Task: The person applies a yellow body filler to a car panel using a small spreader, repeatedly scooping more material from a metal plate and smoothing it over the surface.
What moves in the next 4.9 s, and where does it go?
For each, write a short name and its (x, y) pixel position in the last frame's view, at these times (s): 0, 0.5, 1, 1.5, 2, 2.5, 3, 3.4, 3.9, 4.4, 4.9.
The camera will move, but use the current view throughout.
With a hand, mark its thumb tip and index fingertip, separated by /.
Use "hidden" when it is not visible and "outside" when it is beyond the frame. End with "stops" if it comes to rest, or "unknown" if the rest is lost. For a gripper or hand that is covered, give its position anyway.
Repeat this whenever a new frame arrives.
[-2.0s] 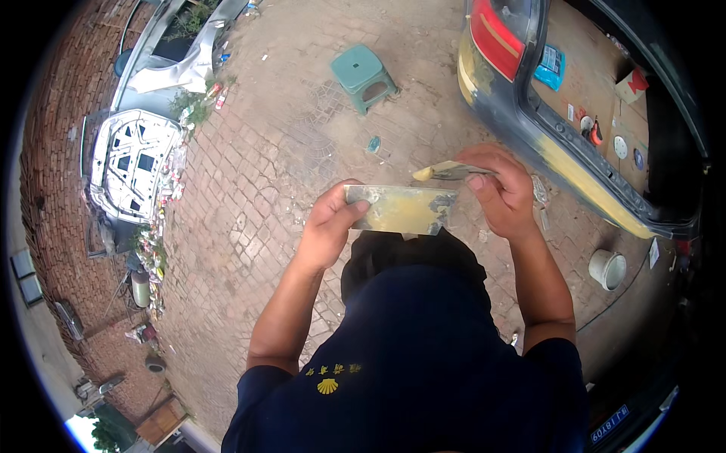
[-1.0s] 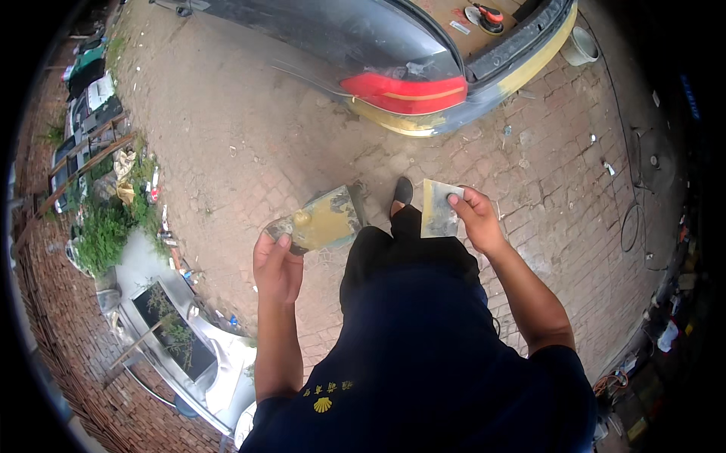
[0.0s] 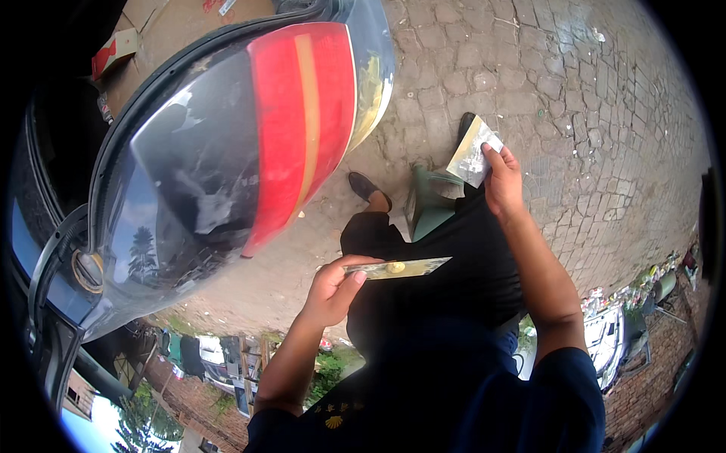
metal plate with yellow filler: (396, 268) (419, 187) (403, 194) (476, 258) (455, 231) (435, 206) (389, 215) (381, 209) (347, 196) stops
small metal spreader: (475, 152) (472, 86) (474, 78) (474, 86) (480, 82) (513, 111) (418, 210) (401, 213) (404, 158) (355, 148) (347, 134)
left hand: (364, 272)/(377, 262) (393, 185)/(403, 180) (382, 202)/(387, 193) (454, 273)/(462, 250) (528, 294)/(538, 277) (419, 220)/(421, 202) (379, 231)/(380, 212) (374, 227)/(374, 209) (337, 213)/(335, 199) stops
right hand: (486, 145)/(480, 138) (482, 81)/(477, 75) (482, 72)/(477, 66) (484, 80)/(480, 74) (490, 77)/(486, 69) (528, 113)/(524, 101) (420, 213)/(411, 223) (409, 221)/(396, 224) (414, 164)/(398, 171) (359, 143)/(342, 166) (343, 137)/(330, 152)

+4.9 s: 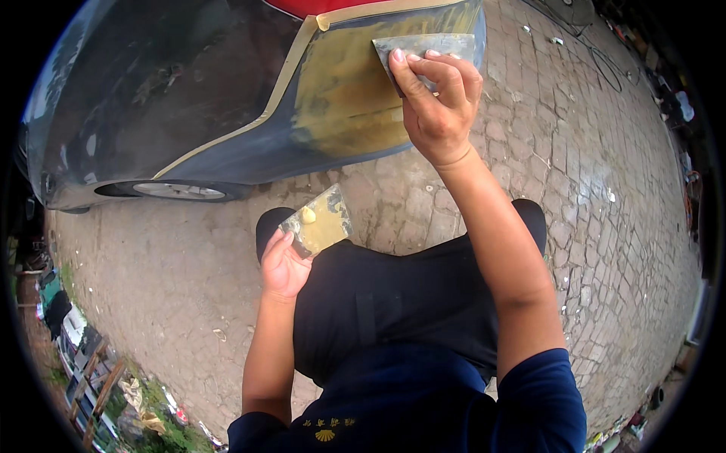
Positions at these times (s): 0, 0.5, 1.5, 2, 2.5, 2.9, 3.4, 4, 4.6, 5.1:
metal plate with yellow filler: (318, 223) (317, 226) (314, 232) (316, 229) (314, 227) (312, 232) (311, 228) (315, 221) (376, 250) (371, 209)
small metal spreader: (423, 57) (410, 95) (424, 46) (396, 122) (450, 46) (428, 59) (440, 74) (432, 141) (425, 242) (414, 221)
left hand: (289, 234)/(299, 211) (289, 236)/(299, 214) (283, 243)/(294, 220) (286, 240)/(297, 219) (285, 239)/(295, 218) (285, 243)/(295, 219) (286, 241)/(296, 219) (287, 235)/(297, 214) (337, 244)/(352, 231) (341, 220)/(358, 199)
right hand: (405, 74)/(391, 58) (401, 114)/(387, 96) (409, 64)/(387, 46) (390, 142)/(373, 124) (442, 68)/(425, 49) (417, 79)/(402, 65) (434, 99)/(419, 81) (438, 157)/(424, 145) (440, 233)/(414, 224) (420, 244)/(405, 230)

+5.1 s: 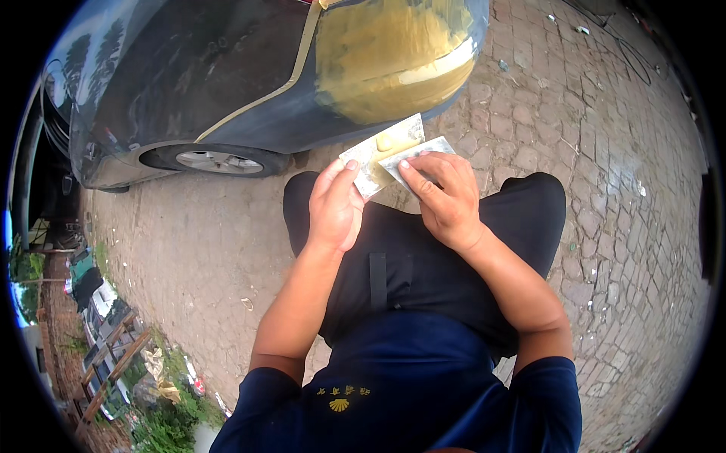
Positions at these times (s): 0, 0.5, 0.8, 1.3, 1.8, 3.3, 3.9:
metal plate with yellow filler: (380, 153) (350, 148) (344, 164) (340, 172) (341, 172) (351, 165) (344, 168)
small metal spreader: (416, 161) (419, 132) (426, 85) (429, 104) (432, 91) (473, 96) (484, 52)
left hand: (353, 160)/(369, 145) (324, 157)/(334, 145) (315, 176)/(325, 164) (309, 183)/(319, 170) (311, 182)/(322, 171) (322, 172)/(333, 161) (316, 176)/(328, 164)
right hand: (424, 186)/(405, 165) (425, 154)/(405, 136) (426, 104)/(407, 87) (428, 119)/(413, 102) (431, 107)/(415, 93) (477, 113)/(467, 97) (488, 52)/(486, 42)

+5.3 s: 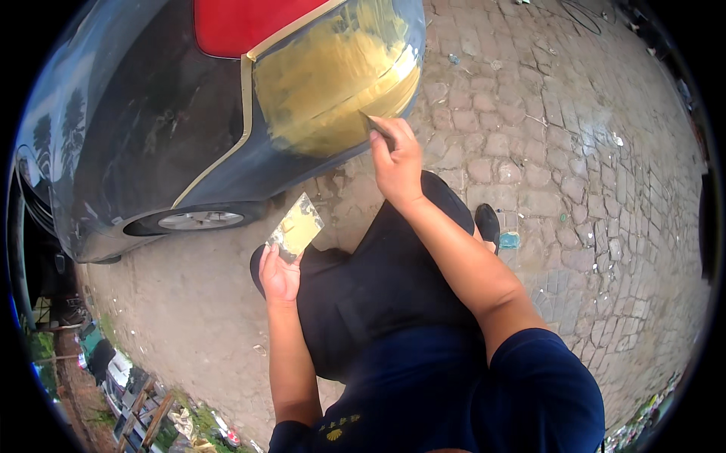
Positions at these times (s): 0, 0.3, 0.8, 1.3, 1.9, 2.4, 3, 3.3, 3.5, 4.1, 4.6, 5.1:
metal plate with yellow filler: (295, 229) (304, 232) (333, 226) (348, 228) (341, 228) (361, 199) (274, 214) (268, 222) (269, 218) (275, 210) stops
small metal spreader: (378, 129) (438, 130) (390, 222) (437, 215) (471, 175) (395, 193) (416, 135) (410, 120) (402, 120) (403, 106) (401, 97) (378, 125)
left hand: (273, 244)/(279, 229) (279, 241)/(286, 229) (297, 222)/(308, 209) (328, 235)/(340, 212) (311, 242)/(321, 220) (337, 216)/(350, 201) (255, 234)/(261, 217) (253, 242)/(258, 223) (255, 236)/(260, 219) (260, 228)/(266, 211) stops
right hand: (374, 134)/(372, 120) (437, 122)/(434, 113) (397, 212)/(377, 208) (446, 188)/(430, 201) (484, 167)/(479, 160) (400, 219)/(387, 205) (422, 124)/(418, 117) (416, 111)/(412, 104) (405, 108)/(402, 102) (403, 101)/(399, 95) (402, 100)/(398, 93) (390, 118)/(388, 109)

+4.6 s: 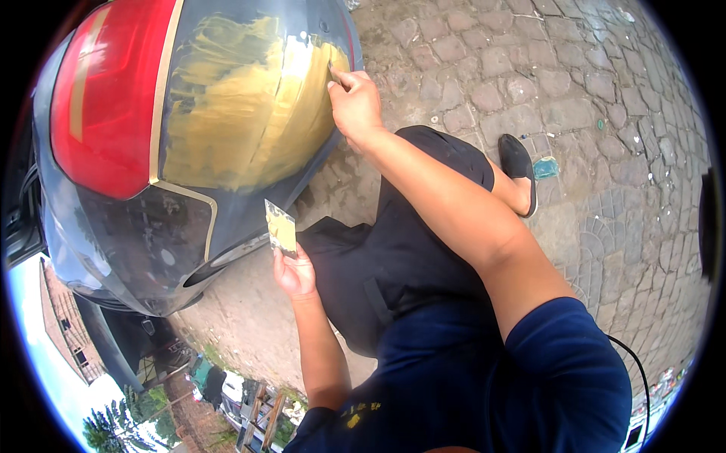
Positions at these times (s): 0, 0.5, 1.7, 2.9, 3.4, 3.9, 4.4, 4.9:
metal plate with yellow filler: (280, 229) (280, 230) (277, 238) (277, 248) (276, 256) (275, 250) (275, 243) (275, 240)
small metal spreader: (337, 77) (328, 119) (311, 138) (321, 156) (336, 150) (333, 115) (295, 153) (318, 145)
left hand: (275, 250)/(274, 233) (275, 250)/(274, 233) (275, 258)/(272, 242) (275, 269)/(271, 253) (276, 275)/(271, 260) unknown
right hand: (337, 82)/(333, 74) (335, 106)/(331, 96) (309, 144)/(311, 131) (322, 149)/(316, 142) (334, 139)/(326, 133) (329, 117)/(326, 112) (302, 146)/(299, 142) (325, 128)/(320, 126)

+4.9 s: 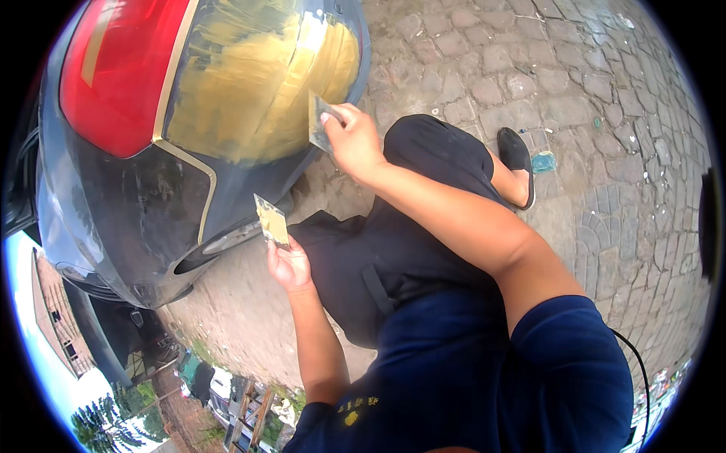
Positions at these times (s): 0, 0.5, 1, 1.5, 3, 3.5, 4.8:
metal plate with yellow filler: (272, 222) (272, 218) (273, 217) (276, 217) (325, 149) (321, 187) (334, 212)
small metal spreader: (323, 122) (376, 100) (330, 125) (365, 88) (355, 170) (374, 30) (343, 145)
left hand: (270, 243)/(268, 227) (269, 239)/(268, 223) (270, 238)/(269, 221) (271, 238)/(270, 220) (300, 195)/(311, 166) (294, 211)/(302, 192) (295, 226)/(306, 208)
right hand: (331, 106)/(326, 104) (369, 90)/(362, 88) (339, 115)/(336, 111) (364, 85)/(358, 82) (370, 201)/(337, 188) (375, 36)/(361, 25) (347, 137)/(336, 127)

